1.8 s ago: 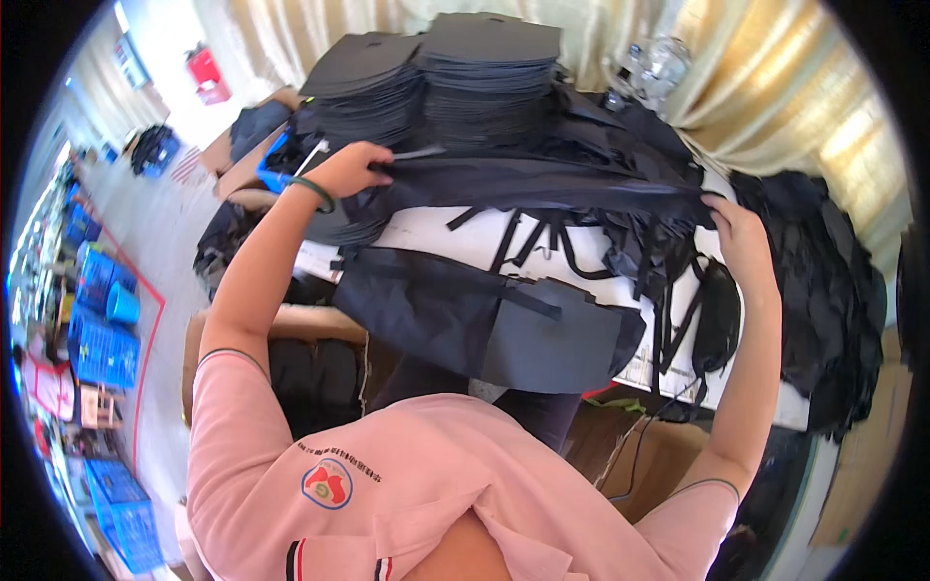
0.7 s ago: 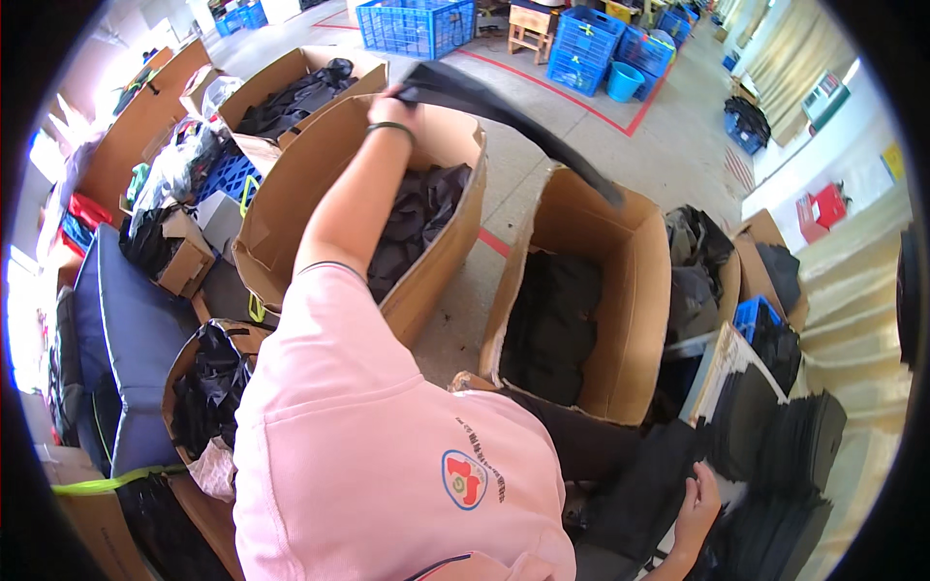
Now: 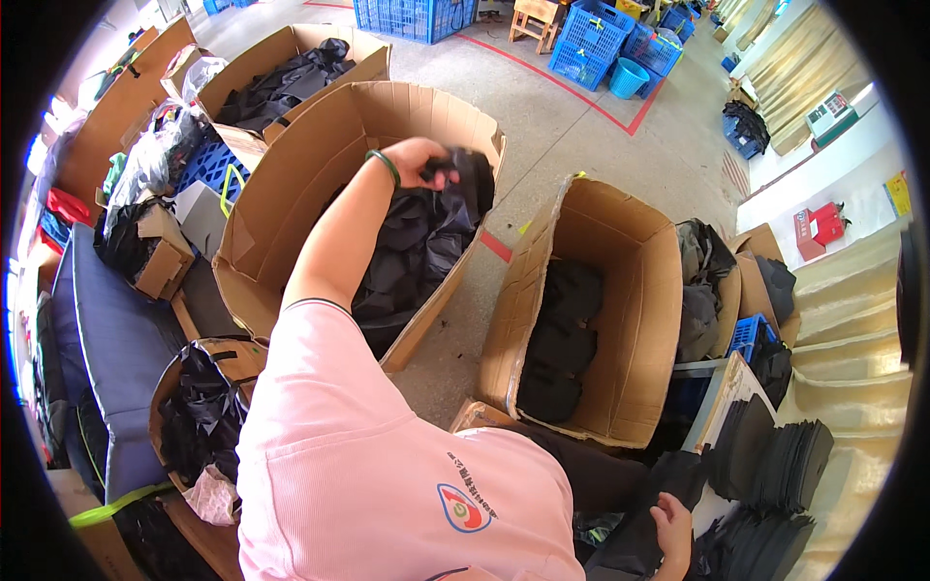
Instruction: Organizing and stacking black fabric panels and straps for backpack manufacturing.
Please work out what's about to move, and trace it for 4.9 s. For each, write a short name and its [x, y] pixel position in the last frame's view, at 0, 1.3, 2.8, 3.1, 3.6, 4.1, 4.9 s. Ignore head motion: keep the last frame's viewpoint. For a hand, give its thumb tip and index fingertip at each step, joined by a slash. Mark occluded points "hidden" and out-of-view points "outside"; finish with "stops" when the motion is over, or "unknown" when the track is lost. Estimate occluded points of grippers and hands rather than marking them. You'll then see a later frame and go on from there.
black fabric panel with strap: hidden hidden outside [680, 568] outside outside outside
left hand: [446, 148]/[456, 153] [520, 105]/[526, 109] [727, 571]/[731, 572] [744, 548]/[750, 548] [723, 569]/[739, 567] outside [701, 568]/[712, 563]
right hand: [655, 511]/[664, 497] [659, 541]/[668, 534] outside outside outside outside outside

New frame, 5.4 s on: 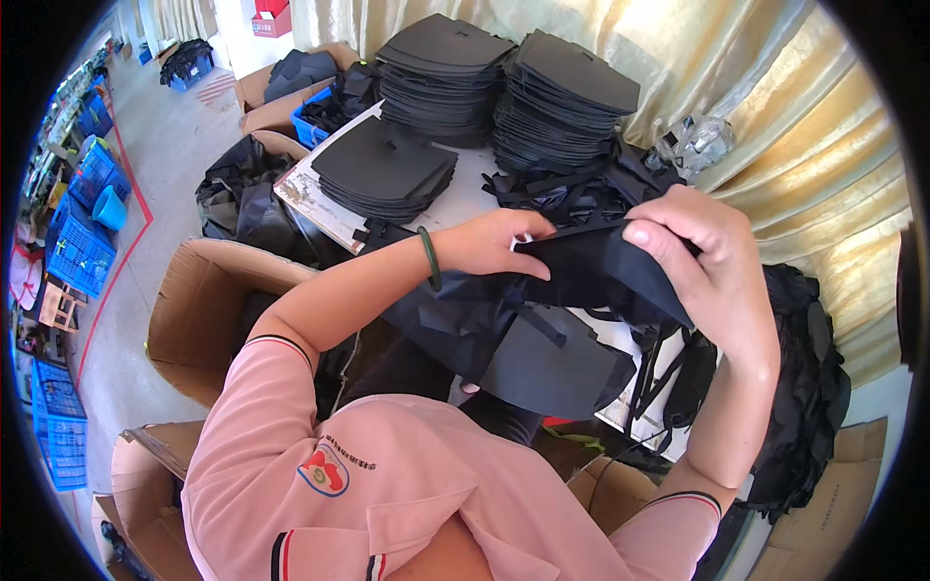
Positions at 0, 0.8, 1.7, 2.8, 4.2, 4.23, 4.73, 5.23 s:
black fabric panel with strap: [574, 269] [559, 367] [556, 396] [498, 328] [481, 316] [480, 316] [473, 323] [499, 331]
dark gray slotted foam sheet: [381, 163] [381, 163] [381, 163] [381, 163] [383, 161] [382, 160] [376, 155] [490, 230]
left hand: [547, 274]/[553, 247] [413, 251]/[415, 243] [501, 385]/[528, 367] [408, 246]/[405, 236] [382, 205]/[381, 181] [380, 204]/[380, 181] [376, 187]/[386, 174] [419, 245]/[436, 228]
right hand: [641, 232]/[649, 226] [703, 402]/[704, 395] [697, 446]/[696, 429] [534, 376]/[550, 331] [485, 282]/[475, 277] [483, 283]/[475, 279] [470, 286]/[467, 282] [517, 257]/[515, 258]

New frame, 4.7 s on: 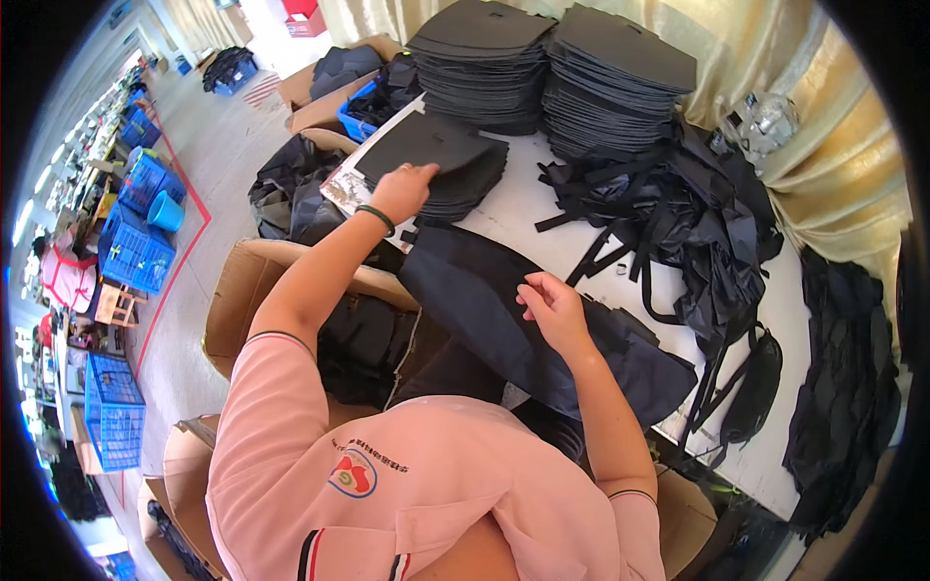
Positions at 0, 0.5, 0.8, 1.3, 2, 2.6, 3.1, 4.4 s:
black fabric panel with strap: [526, 331] [553, 342] [573, 374] [613, 390] [559, 335] stops
dark gray slotted foam sheet: [424, 150] [540, 233] [552, 298] [550, 308] [601, 367] [599, 371] [594, 373] [613, 370]
left hand: [427, 183]/[437, 169] [466, 250]/[485, 231] [501, 318]/[529, 298] [558, 267]/[562, 260] [533, 234]/[538, 212] [610, 348]/[618, 345] [617, 346]/[641, 334] [563, 186]/[572, 181]
right hand: [526, 289]/[524, 284] [577, 258]/[575, 258] [575, 273]/[572, 273] [580, 323]/[567, 295] [635, 363]/[643, 323] [632, 365]/[650, 325] [632, 367]/[653, 328] [526, 371]/[537, 355]

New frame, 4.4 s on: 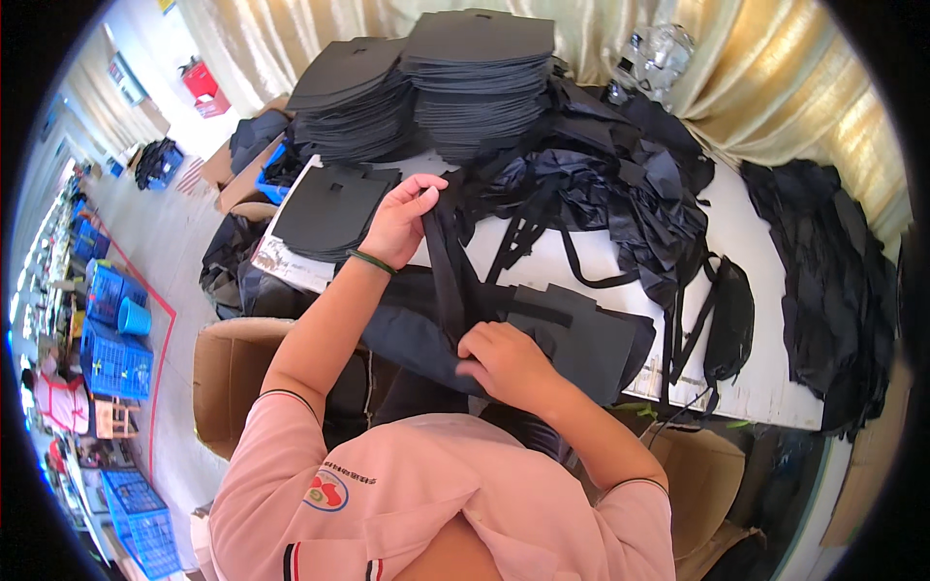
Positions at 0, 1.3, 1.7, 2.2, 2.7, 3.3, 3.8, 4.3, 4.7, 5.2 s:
black fabric panel with strap: [453, 276] [485, 359] [450, 317] [478, 359] [515, 406] [464, 391] [480, 337] [471, 331] [470, 333] [455, 341]
left hand: [439, 193]/[447, 185] [494, 318]/[506, 299] [389, 246]/[401, 228] [361, 313]/[375, 272] [495, 345]/[507, 331] [334, 356]/[328, 341] [405, 274]/[401, 262] [341, 265]/[336, 273] [343, 225]/[320, 257] [453, 248]/[423, 263]
right hand: [461, 378]/[465, 361] [503, 345]/[521, 338] [546, 414]/[553, 396] [578, 397]/[595, 387] [552, 442]/[563, 422] [602, 434]/[611, 420] [595, 341]/[601, 310] [554, 400]/[555, 330] unknown

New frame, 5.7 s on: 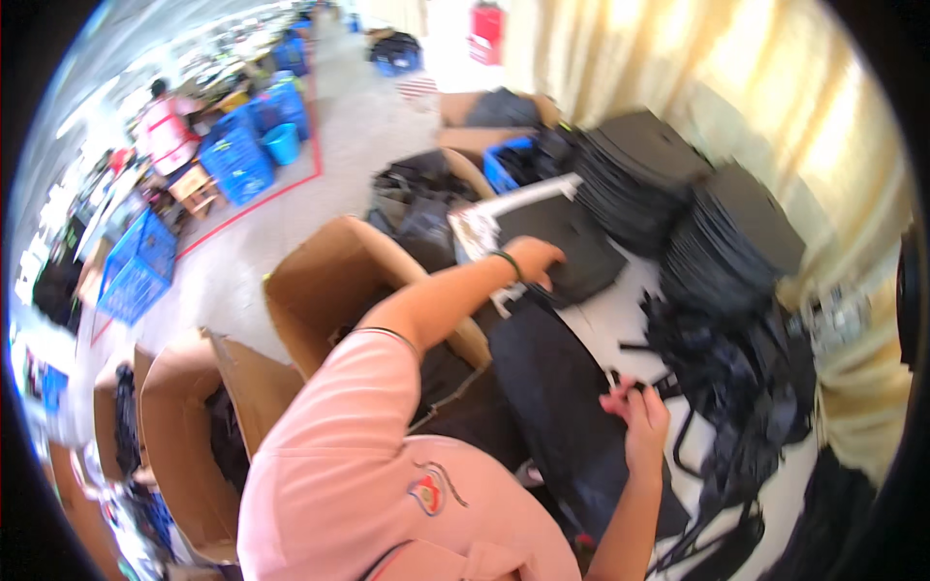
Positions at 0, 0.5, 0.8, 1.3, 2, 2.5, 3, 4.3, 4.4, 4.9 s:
black fabric panel with strap: [567, 407] [569, 415] [585, 425] [575, 463] [609, 511] [566, 390] [562, 400] stops
dark gray slotted foam sheet: [567, 244] [610, 244] [646, 311] [640, 398] [633, 433] [604, 481] [620, 492] [628, 488] stops
black fabric panel with strap: hidden hidden hidden hidden hidden hidden hidden [770, 414] [771, 413] [671, 427]
left hand: [549, 289]/[563, 261] [578, 261]/[590, 245] [598, 314]/[610, 304] [582, 428]/[626, 417] [657, 412]/[670, 409] [551, 202]/[556, 205] [642, 456]/[668, 446] [568, 492]/[619, 487] [570, 495]/[619, 490] [651, 402]/[678, 370]
right hand: [634, 393]/[624, 383] [643, 387]/[639, 388] [663, 357]/[662, 359] [659, 395]/[661, 386] [661, 445]/[651, 420] [623, 494]/[646, 472] [639, 497]/[667, 473] [739, 414]/[746, 416] [759, 400]/[759, 406] [560, 455]/[560, 443]

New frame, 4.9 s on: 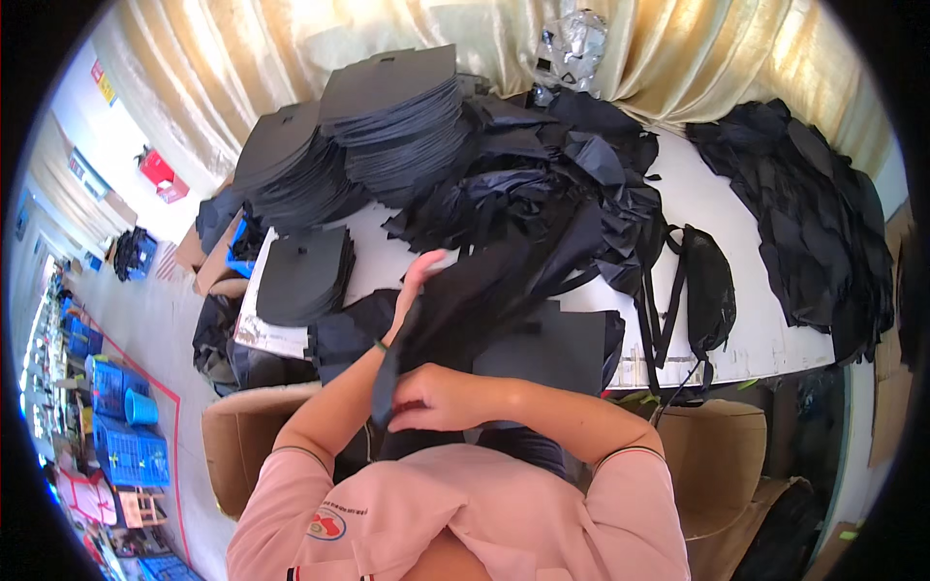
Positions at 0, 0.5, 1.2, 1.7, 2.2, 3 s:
black fabric panel with strap: [472, 298] [400, 228] [438, 223] [370, 268] [358, 258] [419, 405]
left hand: [449, 297]/[435, 255] [398, 256]/[365, 178] [326, 284]/[327, 273] [331, 274]/[329, 250] [306, 281]/[302, 258] [265, 359]/[261, 349]
right hand: [398, 423]/[390, 415] [344, 92]/[356, 92] [694, 88]/[686, 68] [443, 331]/[430, 253] [454, 253]/[436, 225] [558, 414]/[553, 395]

